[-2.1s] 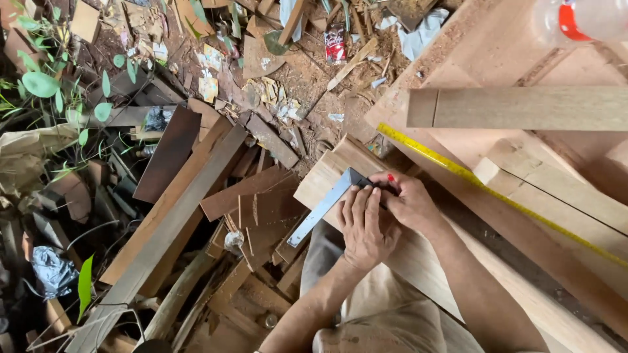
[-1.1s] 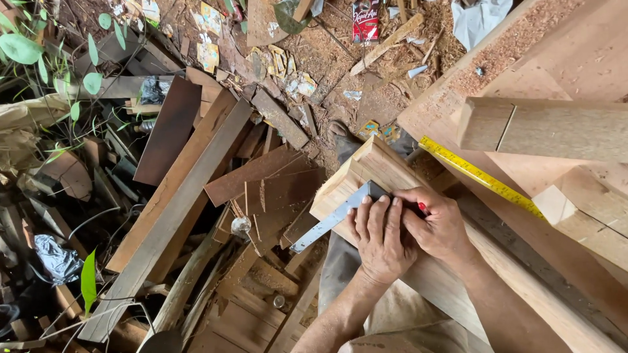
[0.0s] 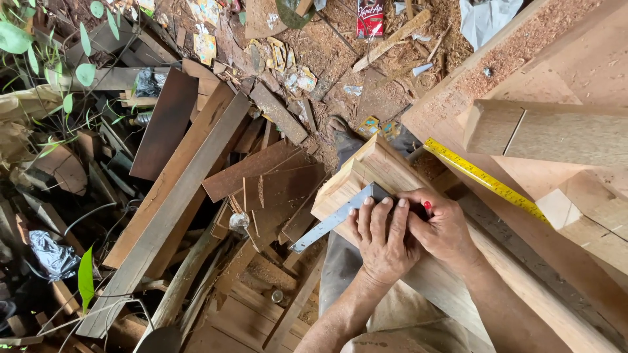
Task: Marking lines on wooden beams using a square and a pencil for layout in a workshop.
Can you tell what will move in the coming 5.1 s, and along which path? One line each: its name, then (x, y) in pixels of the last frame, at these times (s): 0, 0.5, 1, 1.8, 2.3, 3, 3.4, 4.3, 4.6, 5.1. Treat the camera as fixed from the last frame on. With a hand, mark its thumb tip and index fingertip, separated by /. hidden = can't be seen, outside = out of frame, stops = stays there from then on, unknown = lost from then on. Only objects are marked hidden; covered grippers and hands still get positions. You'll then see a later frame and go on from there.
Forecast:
metal try square with black handle: (346, 210) (352, 202) (370, 196) (355, 208) (347, 212) stops
red pencil: (427, 207) (445, 219) (529, 261) (534, 277) (467, 235) (438, 217) (437, 214) (442, 213) (443, 215) (424, 232)
left hand: (406, 222)/(406, 200) (418, 225)/(405, 199) (427, 224)/(407, 200) (427, 227)/(405, 200) (421, 228)/(407, 204) (416, 227)/(404, 202) (416, 228)/(407, 201) (417, 227)/(410, 200) (420, 230)/(410, 203) (409, 235)/(397, 210)
right hand: (402, 205)/(395, 198) (423, 229)/(417, 203) (497, 257)/(493, 243) (513, 267)/(509, 253) (445, 233)/(442, 217) (421, 218)/(414, 207) (412, 217)/(408, 211) (419, 219)/(413, 213) (418, 218)/(413, 212) (412, 238)/(396, 196)

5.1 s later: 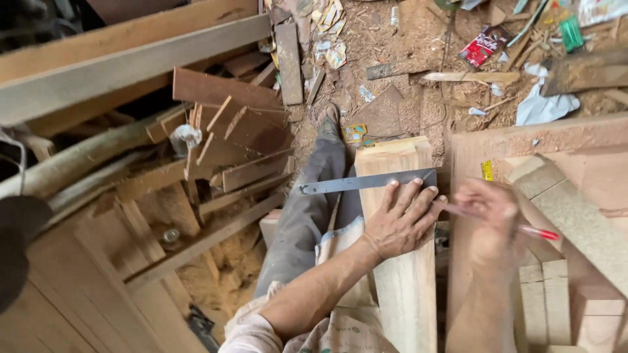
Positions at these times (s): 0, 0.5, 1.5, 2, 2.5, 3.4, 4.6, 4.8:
metal try square with black handle: (383, 180) (367, 183) (370, 181) (366, 183) (364, 183) (394, 183) (412, 223) (417, 221)
red pencil: (498, 221) (408, 177) (400, 177) (400, 179) (397, 179) (461, 217) (457, 260) (444, 259)
left hand: (434, 224)/(442, 199) (434, 228)/(440, 217) (436, 227)/(440, 219) (434, 226)/(437, 217) (434, 228)/(437, 217) (432, 225)/(453, 198) (440, 262)/(452, 241) (448, 262)/(451, 239)
right hand: (516, 217)/(463, 187) (376, 180)/(371, 171) (370, 178)/(366, 172) (370, 179)/(367, 173) (368, 179)/(366, 173) (439, 211)/(446, 198) (446, 252)/(448, 241) (436, 252)/(437, 240)

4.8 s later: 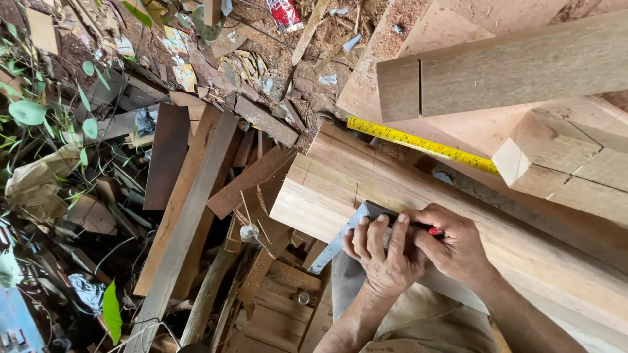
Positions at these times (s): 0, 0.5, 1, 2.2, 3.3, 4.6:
metal try square with black handle: (346, 228) (342, 227) (342, 227) (342, 234) (341, 240) (348, 228)
red pencil: (431, 230) (431, 231) (433, 232) (435, 217) (360, 222) (431, 221)
left hand: (423, 239)/(402, 215) (416, 239)/(399, 214) (416, 239)/(399, 215) (415, 244)/(397, 219) (412, 252)/(398, 233) (423, 241)/(406, 216)
right hand: (415, 229)/(405, 215) (412, 227)/(404, 214) (410, 225)/(402, 216) (421, 227)/(441, 242) (336, 226)/(338, 222) (425, 234)/(427, 232)

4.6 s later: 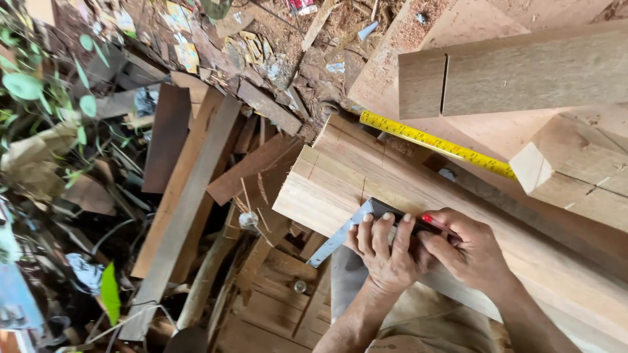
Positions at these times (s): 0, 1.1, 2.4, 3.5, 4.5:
metal try square with black handle: (348, 226) (346, 224) (338, 241) (350, 238) (349, 241)
red pencil: (434, 223) (435, 224) (477, 227) (351, 253) (353, 252)
left hand: (424, 244)/(408, 217) (421, 238)/(405, 214) (414, 256)/(397, 228) (429, 260)/(426, 245) (425, 262)/(425, 246)
right hand: (426, 235)/(428, 234) (422, 230)/(429, 236) (447, 225)/(438, 240) (338, 254)/(328, 253) (340, 253)/(331, 253)

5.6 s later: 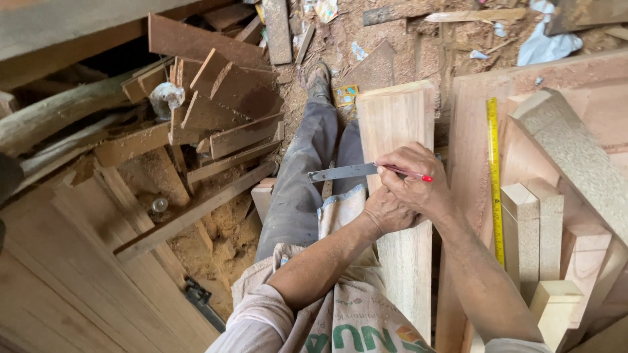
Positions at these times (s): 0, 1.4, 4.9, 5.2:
metal try square with black handle: (360, 170) (576, 236) hidden (577, 216)
red pencil: (406, 173) (562, 278) outside outside
long pale rebated wooden beam: (404, 245) (404, 245) (407, 346) (402, 351)
left hand: (433, 211)/(426, 202) (328, 215)/(331, 199) unknown
right hand: (381, 167)/(377, 164) (543, 275)/(541, 271) outside outside

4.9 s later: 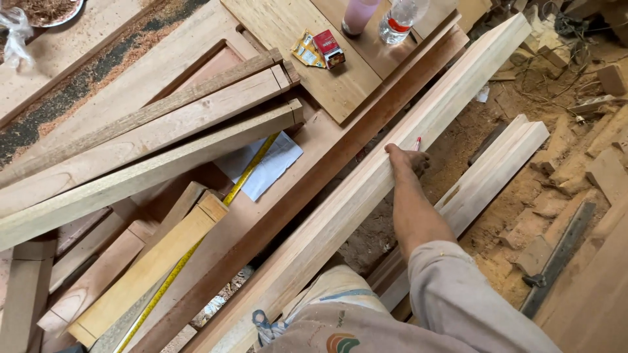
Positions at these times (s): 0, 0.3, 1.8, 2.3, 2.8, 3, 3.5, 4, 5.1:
metal try square with black handle: hidden outside outside outside outside outside outside outside (477, 266)
red pencil: (418, 146) (421, 142) (218, 259) outside outside outside outside outside (471, 301)
long pale rebated wooden beam: (358, 191) (364, 191) (218, 282) stops
right hand: (385, 149)/(420, 159) (384, 149)/(423, 156) (222, 263)/(229, 250) outside/(110, 341) outside outside outside outside (474, 289)/(473, 289)

